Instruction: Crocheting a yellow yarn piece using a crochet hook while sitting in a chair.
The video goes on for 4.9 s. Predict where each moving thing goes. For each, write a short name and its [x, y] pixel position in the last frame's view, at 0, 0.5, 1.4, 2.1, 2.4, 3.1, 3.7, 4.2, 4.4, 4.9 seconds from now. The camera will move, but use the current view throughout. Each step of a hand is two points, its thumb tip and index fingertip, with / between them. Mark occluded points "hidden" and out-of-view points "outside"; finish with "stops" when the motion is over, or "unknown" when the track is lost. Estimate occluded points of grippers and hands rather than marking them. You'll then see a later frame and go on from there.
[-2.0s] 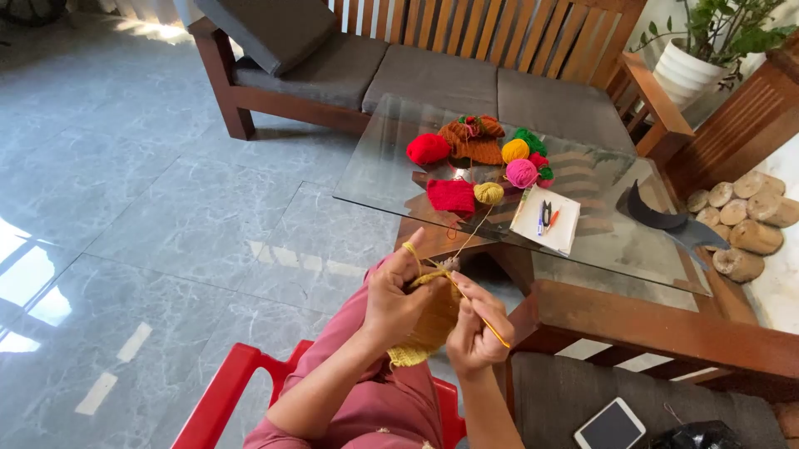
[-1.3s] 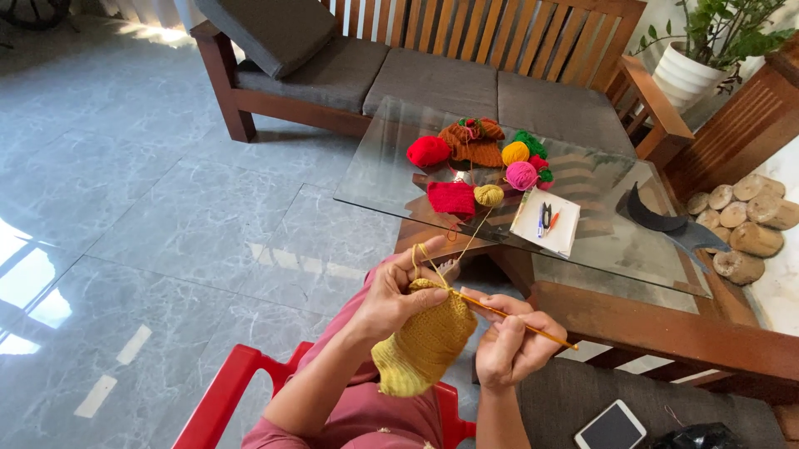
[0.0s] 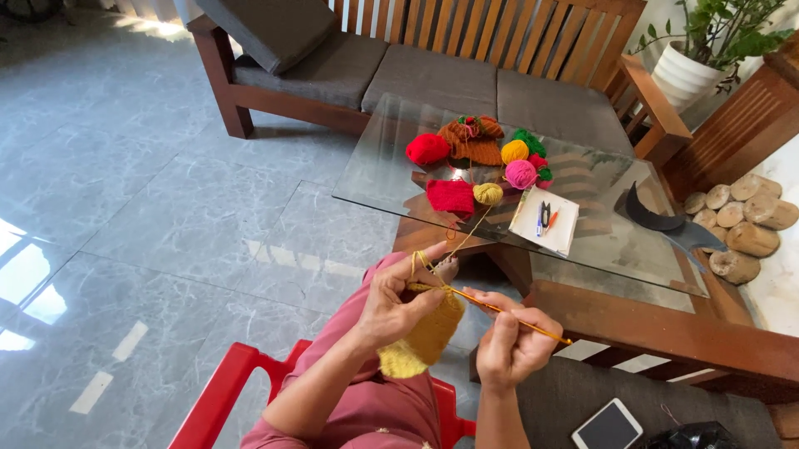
orange crochet hook: [497, 312] [478, 297] [479, 302] [505, 302] [493, 296] [500, 292] [505, 301] [481, 319] [458, 301] [499, 318]
yellow crocheted piece: [423, 333] [430, 343] [423, 340] [409, 345] [427, 332] [426, 326] [419, 327] [426, 330] stops
left hand: [440, 288]/[444, 244] [457, 302]/[453, 244] [443, 293]/[409, 220] [436, 307]/[447, 238] [452, 299]/[430, 228] [447, 294]/[445, 242] [443, 295]/[442, 244] [445, 288]/[436, 244] [446, 287]/[424, 232] [440, 296]/[433, 239]
right hand: [507, 314]/[519, 314] [481, 298]/[486, 297] [472, 298]/[482, 298] [516, 300]/[523, 300] [497, 299]/[506, 295] [515, 294]/[512, 290] [518, 299]/[519, 301] [482, 322]/[484, 317] [455, 304]/[460, 302] [497, 315]/[506, 321]

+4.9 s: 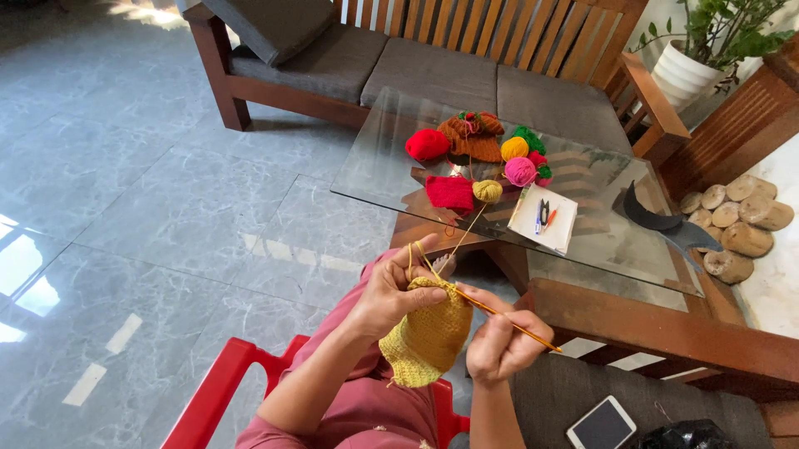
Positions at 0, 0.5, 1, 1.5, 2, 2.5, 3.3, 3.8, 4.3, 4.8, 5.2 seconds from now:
orange crochet hook: [502, 317] [489, 298] [472, 301] [502, 301] [495, 298] [505, 294] [478, 302] [501, 300] [484, 292] [497, 292] [499, 293]
yellow crocheted piece: [427, 332] [432, 334] [432, 322] [418, 330] [430, 325] [442, 340] [428, 336] [411, 337] [438, 310] [427, 335] [418, 330]
left hand: [442, 294]/[435, 237] [445, 291]/[441, 238] [444, 292]/[426, 230] [435, 288]/[444, 256] [451, 295]/[452, 250] [441, 291]/[424, 298] [449, 289]/[429, 222] [431, 292]/[444, 244] [451, 294]/[440, 243] [448, 293]/[448, 247] [444, 297]/[448, 253]
right hand: [500, 314]/[509, 320] [490, 297]/[496, 297] [467, 301]/[467, 303] [513, 302]/[520, 302] [496, 298]/[506, 297] [518, 293]/[520, 286] [471, 300]/[481, 301] [514, 303]/[522, 300] [487, 293]/[494, 293] [504, 296]/[503, 294] [512, 292]/[511, 290]

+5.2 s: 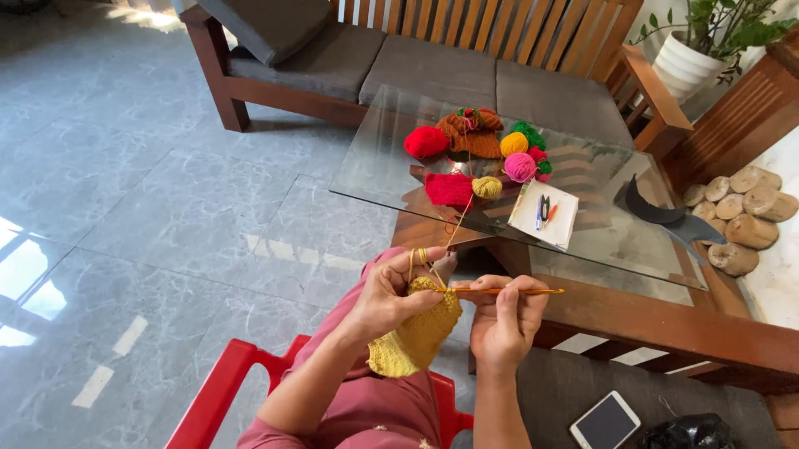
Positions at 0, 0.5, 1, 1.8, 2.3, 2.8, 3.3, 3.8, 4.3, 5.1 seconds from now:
orange crochet hook: [497, 291] [496, 302] [453, 295] [478, 294] [489, 307] [500, 299] [489, 294] [508, 306] [497, 305] [486, 294]
yellow crocheted piece: [416, 329] [415, 321] [423, 316] [428, 335] [437, 354] [437, 331] [426, 330] [415, 331] [426, 344] [424, 332]
left hand: [441, 295]/[445, 251] [431, 286]/[440, 249] [443, 284]/[433, 231] [447, 302]/[444, 273] [424, 264]/[402, 281] [454, 297]/[435, 225] [443, 288]/[425, 225] [442, 291]/[444, 284] [453, 296]/[446, 241] [443, 289]/[437, 236]
right hand: [510, 290]/[509, 288] [500, 300]/[499, 304] [457, 304]/[462, 305] [478, 295]/[482, 294] [500, 302]/[497, 298] [505, 303]/[513, 303] [487, 296]/[494, 294] [516, 307]/[522, 307] [495, 303]/[506, 306] [485, 295]/[493, 295]

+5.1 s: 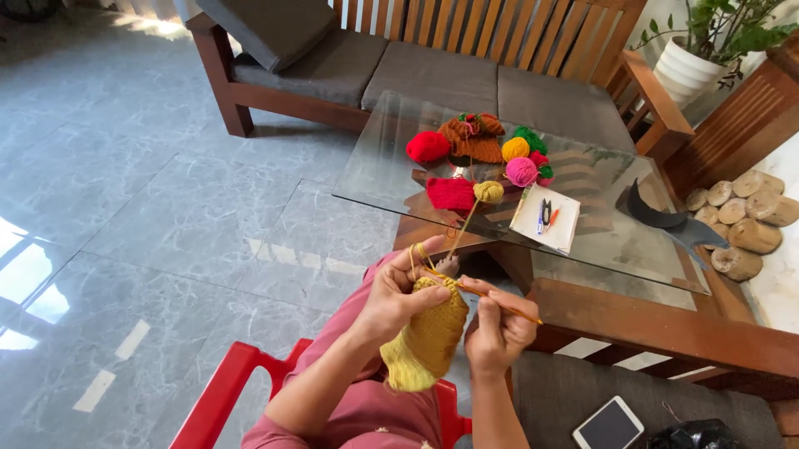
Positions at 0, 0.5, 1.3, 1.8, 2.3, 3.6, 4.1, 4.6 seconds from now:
orange crochet hook: [488, 297] [500, 302] [507, 311] [505, 310] [503, 314] [502, 306] [504, 296] [486, 292]
yellow crocheted piece: [426, 334] [419, 340] [428, 339] [427, 352] [438, 345] [429, 345] stops
left hand: [445, 291]/[439, 239] [430, 301]/[443, 268] [447, 294]/[439, 235] [437, 297]/[446, 253] [431, 294]/[438, 246] [425, 296]/[438, 263] [440, 293]/[445, 254] [453, 299]/[452, 256]
right hand: [486, 297]/[495, 298] [512, 303]/[515, 301] [508, 312]/[521, 312] [513, 312]/[519, 309] [507, 317]/[516, 314] [508, 311]/[522, 308] [509, 299]/[521, 297] [487, 296]/[497, 293]

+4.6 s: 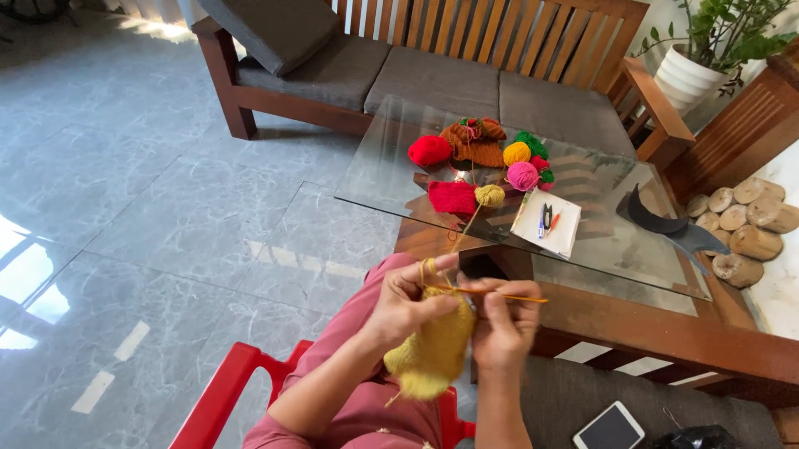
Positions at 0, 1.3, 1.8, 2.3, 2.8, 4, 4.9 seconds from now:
orange crochet hook: [489, 294] [498, 292] [504, 293] [500, 299] [461, 302] [502, 305] [464, 290]
yellow crocheted piece: [432, 342] [434, 335] [437, 332] [426, 326] [420, 338] [441, 344] [432, 326]
left hand: [456, 301]/[455, 259] [461, 301]/[454, 246] [448, 307]/[449, 251] [441, 297]/[448, 249] [445, 286]/[434, 243] [428, 273]/[425, 264] [455, 290]/[412, 221]
right hand: [490, 298]/[500, 296] [504, 295]/[497, 297] [517, 289]/[519, 289] [506, 295]/[513, 298] [455, 301]/[464, 302] [514, 303]/[518, 295] [468, 303]/[473, 303]

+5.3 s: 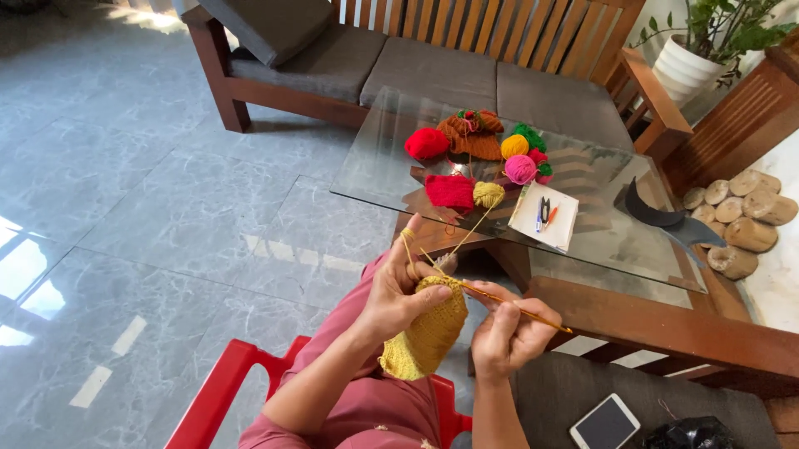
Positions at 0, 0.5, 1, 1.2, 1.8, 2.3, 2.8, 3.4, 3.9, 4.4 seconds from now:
orange crochet hook: [508, 304] [503, 293] [469, 296] [490, 300] [500, 302] [489, 293] [495, 288] [503, 290] [498, 307] [454, 288]
yellow crocheted piece: [426, 329] [425, 342] [423, 334] [421, 337] [404, 346] [439, 318] [426, 328] [419, 327] [423, 323] [426, 312]
left hand: [447, 289]/[416, 218] [442, 296]/[442, 233] [447, 291]/[417, 221] [441, 287]/[425, 224] [422, 297]/[443, 251] [452, 291]/[440, 237] [442, 291]/[447, 251] [438, 289]/[445, 253] [442, 280]/[443, 249] [445, 282]/[427, 227]
right hand: [513, 305]/[520, 305] [513, 290]/[512, 285] [462, 298]/[470, 299] [482, 300]/[495, 300] [511, 305]/[519, 301] [487, 297]/[498, 294] [505, 290]/[500, 288] [516, 286]/[513, 287] [498, 301]/[507, 303] [455, 299]/[465, 300]

